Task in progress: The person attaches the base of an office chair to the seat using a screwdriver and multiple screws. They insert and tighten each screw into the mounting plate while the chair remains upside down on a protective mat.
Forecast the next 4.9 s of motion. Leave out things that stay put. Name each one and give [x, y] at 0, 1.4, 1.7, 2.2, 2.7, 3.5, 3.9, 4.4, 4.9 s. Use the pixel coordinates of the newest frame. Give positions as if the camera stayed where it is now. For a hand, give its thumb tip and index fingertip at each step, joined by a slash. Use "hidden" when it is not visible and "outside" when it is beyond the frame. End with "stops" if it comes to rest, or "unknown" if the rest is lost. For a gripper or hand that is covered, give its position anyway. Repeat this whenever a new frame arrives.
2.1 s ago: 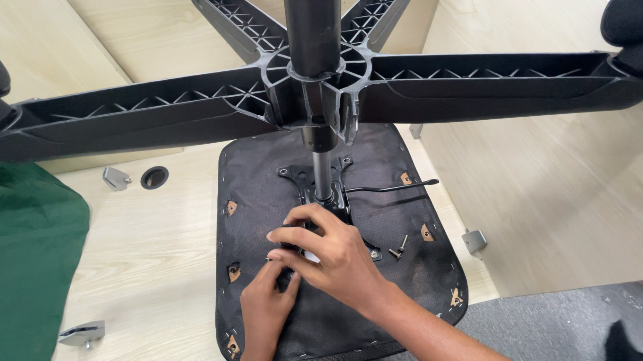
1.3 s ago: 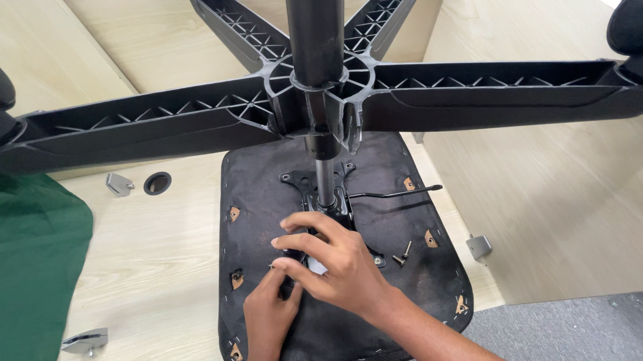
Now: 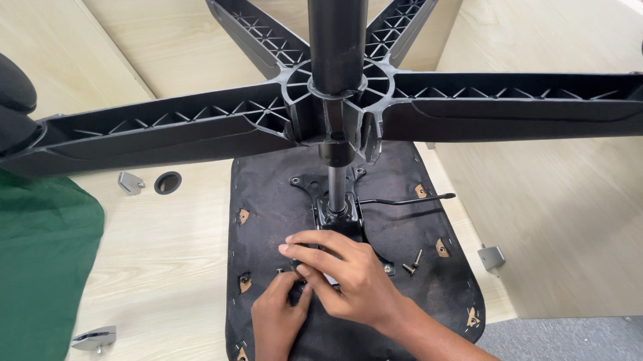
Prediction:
black-handled screwdriver: [298, 267] [302, 263] [309, 264] [302, 264] [310, 263] [314, 251] [356, 233] [359, 238] [338, 234]
silver screw: hidden hidden hidden hidden hidden [303, 301] [301, 307] [303, 303] [296, 226]
left hand: [310, 286]/[300, 277] [309, 281]/[301, 272] [310, 284]/[299, 276] [311, 284]/[300, 275] [310, 285]/[302, 276] [295, 302]/[286, 290] [300, 319]/[294, 308] [309, 303]/[306, 297] [299, 223]/[298, 230]
right hand: [298, 266]/[284, 250] [303, 268]/[292, 247] [294, 271]/[297, 250] [304, 269]/[298, 254] [309, 270]/[292, 251] [301, 239]/[297, 211] [355, 217]/[356, 194] [362, 223]/[361, 202] [324, 226]/[315, 216]

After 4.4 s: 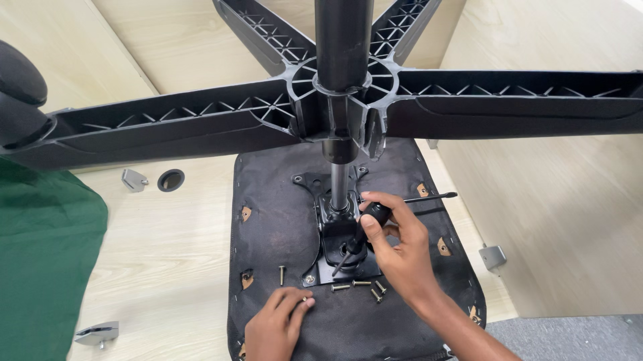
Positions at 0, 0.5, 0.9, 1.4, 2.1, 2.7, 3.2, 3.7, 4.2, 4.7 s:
black-handled screwdriver: [362, 233] [341, 229] [344, 232] [342, 220] stops
silver screw: [305, 299] [299, 222] [292, 188] [296, 170] [296, 169] [296, 169] hidden hidden hidden hidden
left hand: [311, 298]/[308, 293] [302, 219]/[301, 226] [300, 188]/[296, 183] [294, 173]/[291, 163] [296, 172]/[296, 168] [294, 168]/[293, 165] [300, 172]/[289, 177] [298, 169]/[296, 166] [300, 172]/[293, 170] [301, 173]/[288, 173]
right hand: [364, 219]/[363, 198] [327, 222]/[318, 212] [324, 222]/[317, 219] [319, 207]/[313, 204] [322, 207]/[316, 206] [321, 209]/[314, 207] [321, 207]/[314, 206] [320, 209]/[314, 209] stops

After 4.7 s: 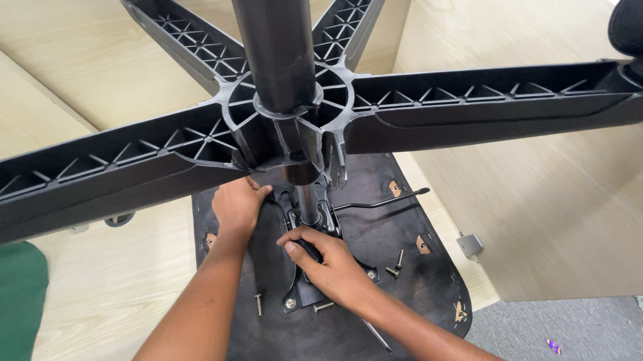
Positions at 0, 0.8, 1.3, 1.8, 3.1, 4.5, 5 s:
black-handled screwdriver: [314, 253] [318, 253] [318, 255] [317, 255] [232, 240] [219, 192] [246, 184]
left hand: [268, 192]/[255, 194] [266, 192]/[260, 190] [268, 190]/[253, 197] [265, 185]/[255, 191] [246, 240]/[222, 226] [215, 189]/[183, 183] [239, 163]/[243, 182]
right hand: [289, 247]/[282, 245] [292, 246]/[286, 245] [292, 249]/[285, 247] [290, 249]/[284, 248] [264, 271]/[262, 240] [308, 280]/[307, 266] [308, 280]/[308, 267]

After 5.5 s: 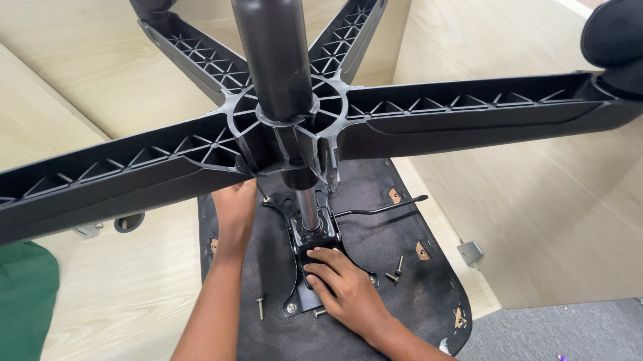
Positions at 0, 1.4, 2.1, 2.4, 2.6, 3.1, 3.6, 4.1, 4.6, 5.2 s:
black-handled screwdriver: [258, 187] [251, 185] [251, 183] [245, 185] [245, 190] [249, 187] [252, 187] [253, 188] [248, 187] [246, 189]
left hand: [252, 171]/[254, 176] [239, 167]/[240, 182] [239, 175]/[243, 192] [230, 173]/[233, 180] [233, 170]/[233, 178] [234, 173]/[238, 188] [230, 175]/[231, 178] [232, 176]/[234, 180] [227, 172]/[231, 173] [231, 174]/[234, 179]

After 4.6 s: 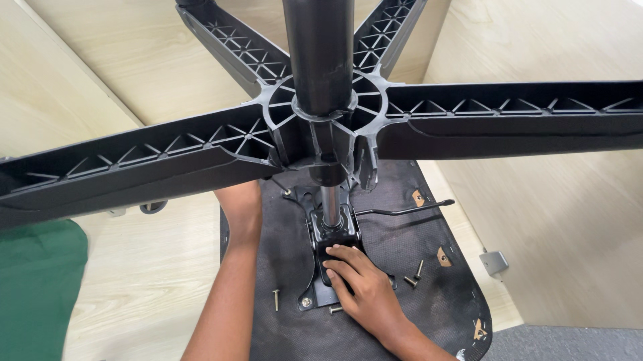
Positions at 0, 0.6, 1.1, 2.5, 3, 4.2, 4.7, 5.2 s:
left hand: [251, 164]/[254, 165] [254, 166]/[257, 171] [258, 165]/[263, 175] [260, 164]/[266, 177] [260, 164]/[264, 176] [253, 163]/[260, 181] [263, 164]/[268, 182] [258, 161]/[269, 178]

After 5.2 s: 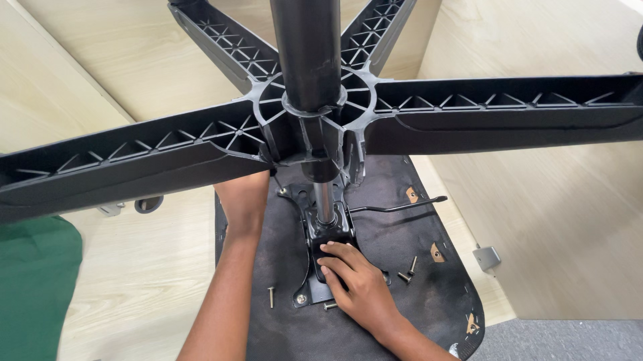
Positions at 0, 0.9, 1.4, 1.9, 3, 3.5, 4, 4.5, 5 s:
black-handled screwdriver: [273, 173] [271, 173] [271, 176] [271, 175] [257, 179] [264, 270] [291, 271] stops
silver screw: [404, 277] [404, 277] [404, 277] [404, 277] [404, 277] [404, 277] [405, 277] [406, 278] [399, 252]
left hand: [251, 160]/[263, 177] [261, 161]/[267, 179] [258, 163]/[262, 178] [255, 166]/[259, 184] [234, 165]/[237, 176] [246, 216]/[247, 214] [284, 240]/[269, 228] [275, 262]/[274, 247] [275, 261]/[275, 248]
right hand: [325, 270]/[322, 261] [325, 272]/[322, 263] [326, 272]/[323, 263] [326, 272]/[323, 262] [326, 272]/[323, 263] [332, 266]/[328, 258] [371, 241]/[370, 241] [401, 280]/[396, 266] [413, 278]/[404, 256]

